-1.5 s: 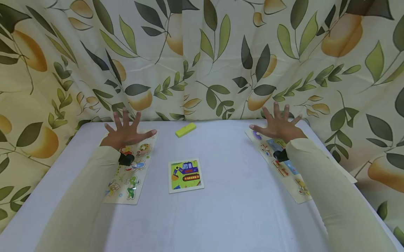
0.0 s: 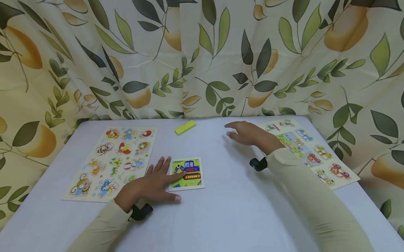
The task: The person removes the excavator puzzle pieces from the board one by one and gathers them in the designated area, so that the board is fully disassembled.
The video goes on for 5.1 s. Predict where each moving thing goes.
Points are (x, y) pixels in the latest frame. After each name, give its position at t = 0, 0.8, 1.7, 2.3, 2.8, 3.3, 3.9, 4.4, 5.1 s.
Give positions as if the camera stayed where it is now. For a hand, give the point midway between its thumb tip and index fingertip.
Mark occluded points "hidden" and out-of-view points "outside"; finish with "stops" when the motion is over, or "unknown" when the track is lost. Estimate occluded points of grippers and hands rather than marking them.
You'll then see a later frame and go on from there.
white square excavator puzzle board: (187, 174) (194, 172) stops
green jigsaw piece with excavator arm: (177, 165) (177, 165) (177, 165) (177, 165) (177, 165) (177, 165) (177, 165) (177, 165) (190, 161)
left hand: (189, 185) (197, 182) (199, 180) unknown
right hand: (233, 131) (212, 142) (196, 157) (195, 158) (194, 156) (194, 158) (195, 160) (194, 159) (194, 156)

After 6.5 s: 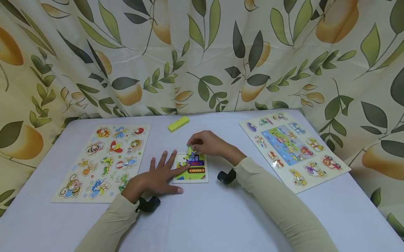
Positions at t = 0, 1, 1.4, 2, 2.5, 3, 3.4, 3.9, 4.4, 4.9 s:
green jigsaw piece with excavator arm: (191, 152) (210, 151) (213, 152) stops
right hand: (197, 147) (216, 147) (219, 149) (219, 150) (219, 145) (207, 144) (198, 150) (194, 156) stops

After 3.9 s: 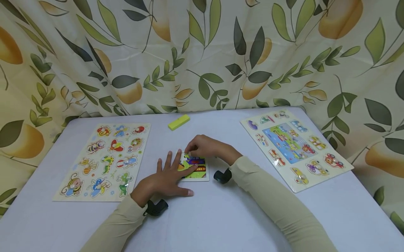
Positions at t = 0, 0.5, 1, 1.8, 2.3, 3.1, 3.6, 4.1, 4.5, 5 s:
jigsaw piece with blue cab window: (192, 158) (192, 158) (191, 157) (191, 156) (192, 155) (194, 153) (204, 151) (214, 149) (222, 149) (227, 150)
right hand: (195, 154) (195, 155) (195, 155) (196, 153) (196, 152) (200, 149) (210, 146) (220, 145) (227, 146) (232, 146)

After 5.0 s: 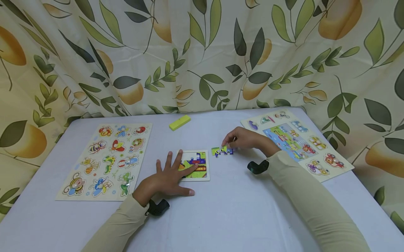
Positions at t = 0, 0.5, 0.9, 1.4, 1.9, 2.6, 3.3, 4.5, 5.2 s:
right hand: (233, 146) (232, 147) (233, 147) (232, 144) (229, 139) (214, 144) (208, 149) stops

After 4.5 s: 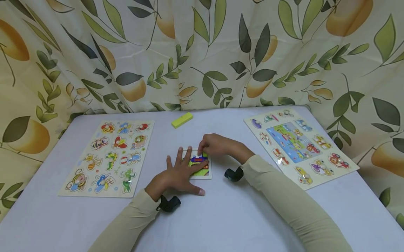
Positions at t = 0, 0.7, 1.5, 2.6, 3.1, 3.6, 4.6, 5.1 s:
green jigsaw piece with cab rear: (205, 155) (204, 154) (201, 153) (218, 147) (228, 146) (240, 148) (244, 149) (244, 149)
right hand: (209, 153) (208, 149) (206, 151) (223, 144) (233, 143) (245, 145) (249, 146) (248, 141)

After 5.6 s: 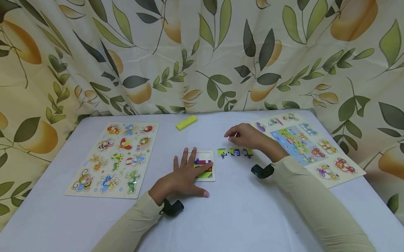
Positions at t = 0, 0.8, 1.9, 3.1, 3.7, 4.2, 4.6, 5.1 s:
green jigsaw piece with orange bucket: hidden (189, 165) (189, 165) (188, 165) (189, 165) (190, 162) (198, 161) (209, 159)
right hand: (234, 139) (212, 145) (195, 157) (194, 159) (192, 159) (196, 157) (203, 155) (214, 153)

